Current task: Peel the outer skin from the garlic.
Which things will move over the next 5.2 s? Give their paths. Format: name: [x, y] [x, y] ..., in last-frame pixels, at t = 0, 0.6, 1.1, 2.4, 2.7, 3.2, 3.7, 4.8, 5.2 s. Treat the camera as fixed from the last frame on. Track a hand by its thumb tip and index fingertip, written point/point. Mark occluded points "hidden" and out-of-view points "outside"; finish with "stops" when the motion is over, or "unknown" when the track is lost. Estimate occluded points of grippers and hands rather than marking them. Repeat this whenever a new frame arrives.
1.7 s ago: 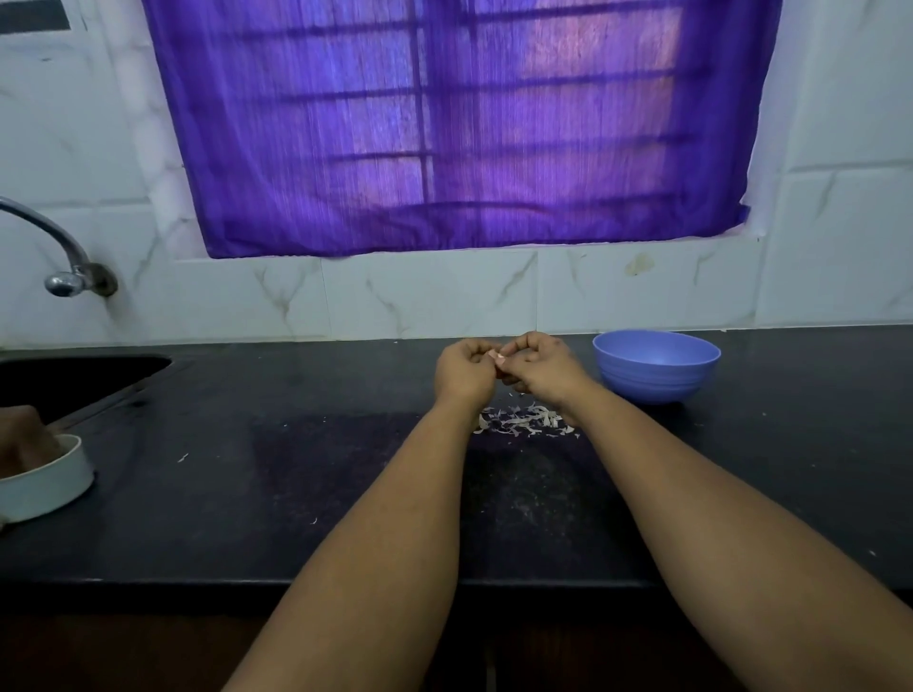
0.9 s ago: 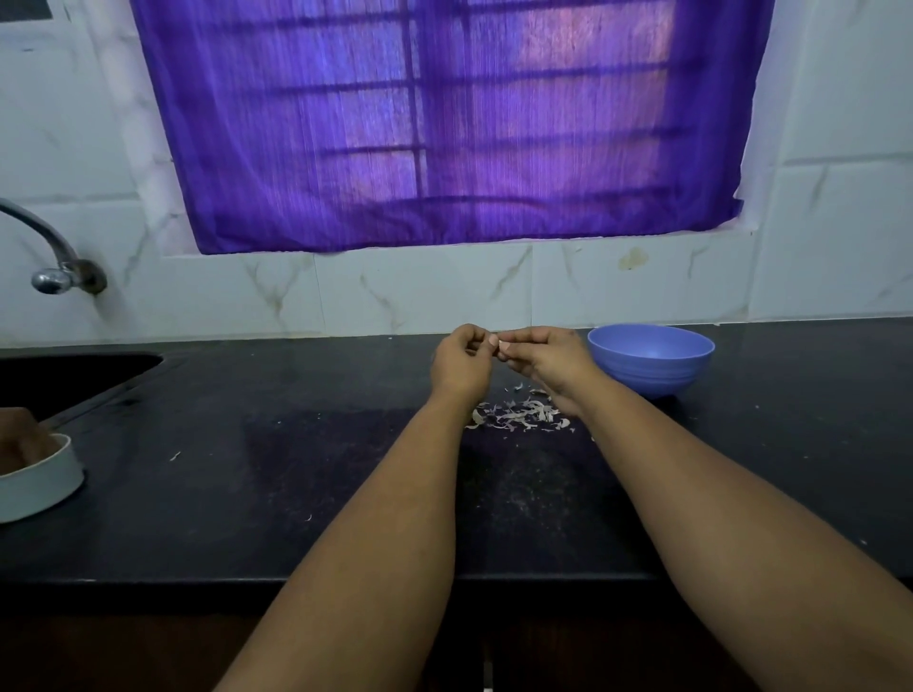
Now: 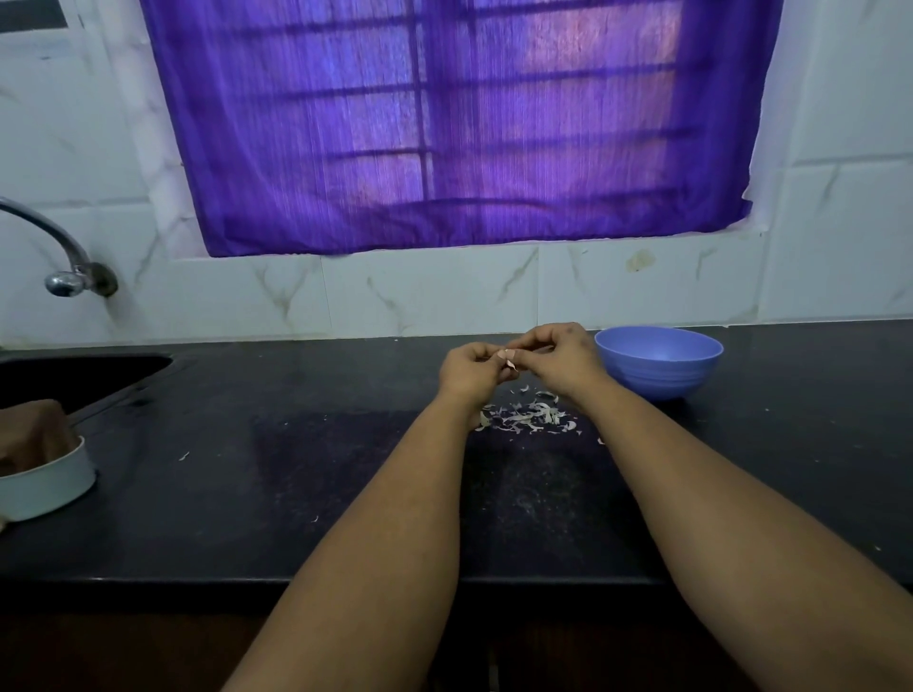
garlic clove: [508, 358] [511, 353] [511, 355] [502, 353] [505, 355] [512, 345] [518, 340] [513, 348] [513, 354]
left hand: [504, 355]/[510, 358] [512, 355]/[518, 360] [509, 354]/[514, 358] [505, 359]/[505, 352] [505, 358]/[508, 352] [510, 348]/[511, 343] [518, 346]/[525, 344] [511, 349]/[512, 352] [514, 352]/[513, 355]
right hand: [501, 353]/[508, 350] [508, 350]/[515, 349] [514, 346]/[510, 354] [535, 375]/[533, 371] [537, 364]/[536, 362] [511, 344]/[512, 345] [517, 345]/[522, 339] [535, 346]/[537, 346] [550, 378]/[541, 376]

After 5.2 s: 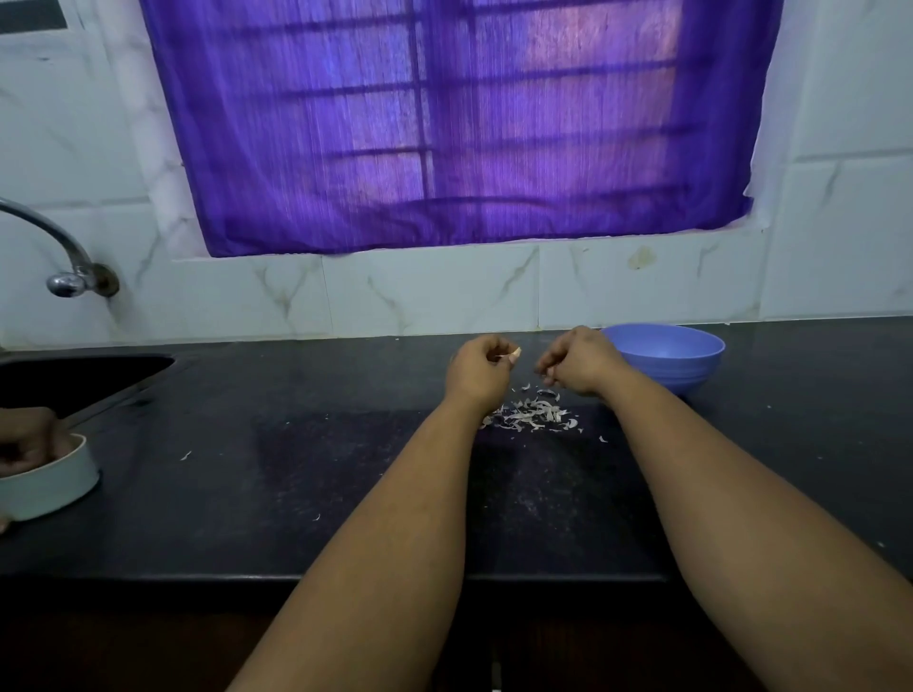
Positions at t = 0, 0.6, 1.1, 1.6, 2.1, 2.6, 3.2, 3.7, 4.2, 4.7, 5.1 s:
left hand: [514, 350]/[514, 353] [522, 349]/[518, 352] [515, 345]/[516, 346] [520, 344]/[516, 346] [505, 346]/[505, 338] [502, 346]/[502, 339] [513, 361]/[509, 342] [512, 359]/[512, 347] [526, 351]/[519, 356] [525, 358]/[521, 358] [519, 351]/[519, 350]
right hand: [552, 375]/[542, 374] [525, 351]/[526, 345] [518, 340]/[522, 336] [523, 334]/[519, 342] [512, 346]/[514, 354] [530, 353]/[530, 362] [566, 362]/[539, 360] [554, 357]/[532, 360] [520, 338]/[523, 343] [525, 345]/[523, 348] [524, 340]/[519, 349]

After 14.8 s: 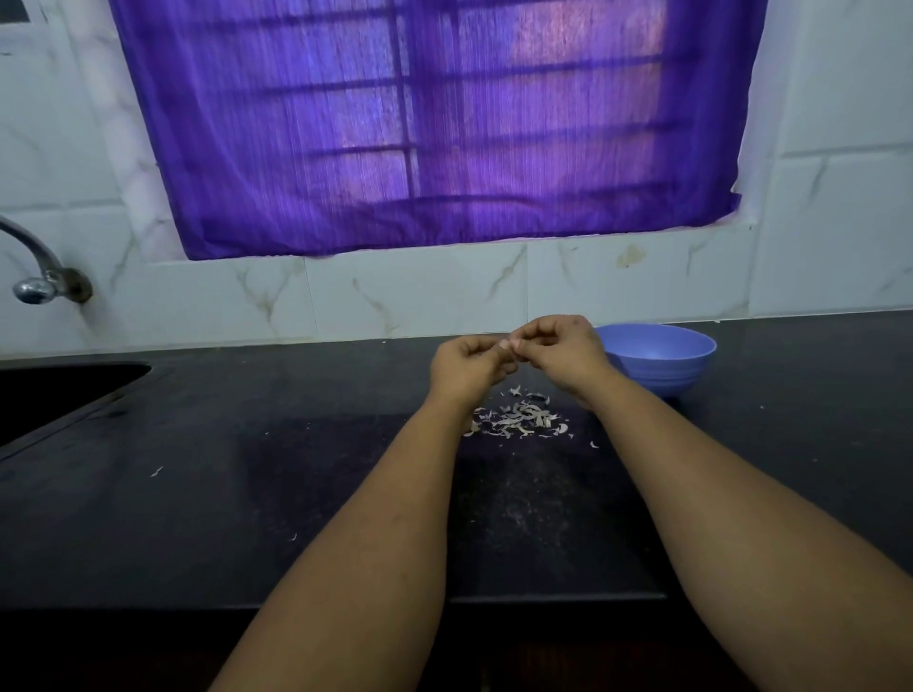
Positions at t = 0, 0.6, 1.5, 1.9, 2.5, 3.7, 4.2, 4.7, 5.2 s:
right hand: [510, 343]/[512, 340] [500, 355]/[501, 338] [502, 353]/[507, 339] [502, 353]/[509, 339] [502, 353]/[508, 319] [507, 342]/[507, 336] [507, 345]/[526, 305] stops

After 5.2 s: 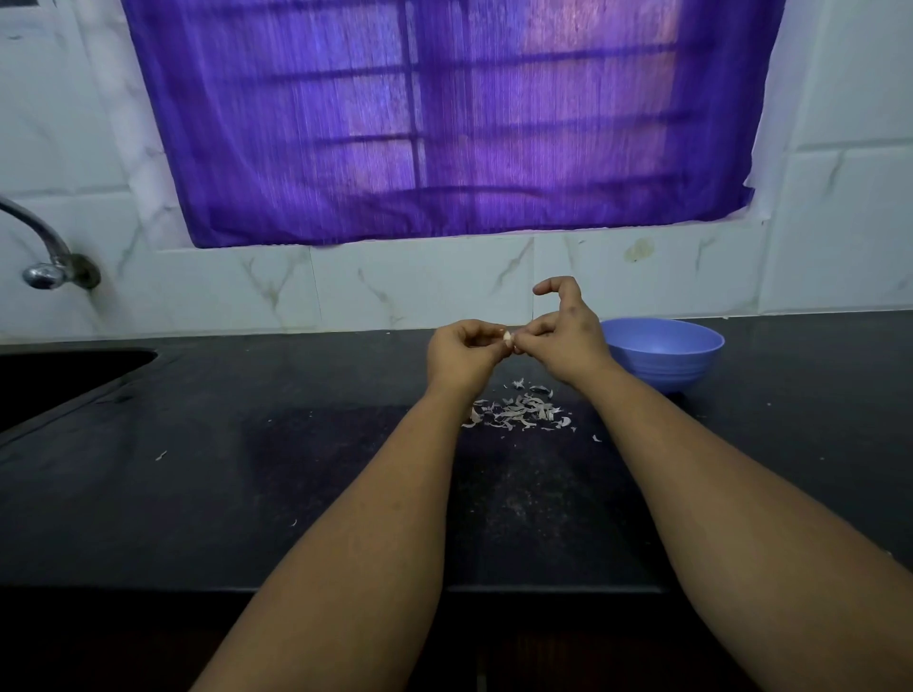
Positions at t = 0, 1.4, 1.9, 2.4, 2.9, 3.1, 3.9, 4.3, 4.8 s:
garlic clove: [508, 338] [489, 333] [487, 334] [501, 335] [508, 332] [513, 340] [505, 343] [512, 338] [508, 322]
left hand: [516, 346]/[507, 337] [485, 335]/[493, 325] [486, 332]/[487, 338] [500, 342]/[492, 342] [487, 338]/[482, 356] [492, 342]/[475, 371] [505, 344]/[505, 337] [508, 340]/[512, 330] [508, 329]/[508, 314]
right hand: [508, 336]/[536, 295] [516, 329]/[534, 303] [529, 362]/[525, 367] [507, 335]/[508, 318] [506, 336]/[518, 338] [508, 342]/[522, 343] [506, 349]/[510, 346] [513, 348]/[513, 346] [516, 328]/[509, 330]

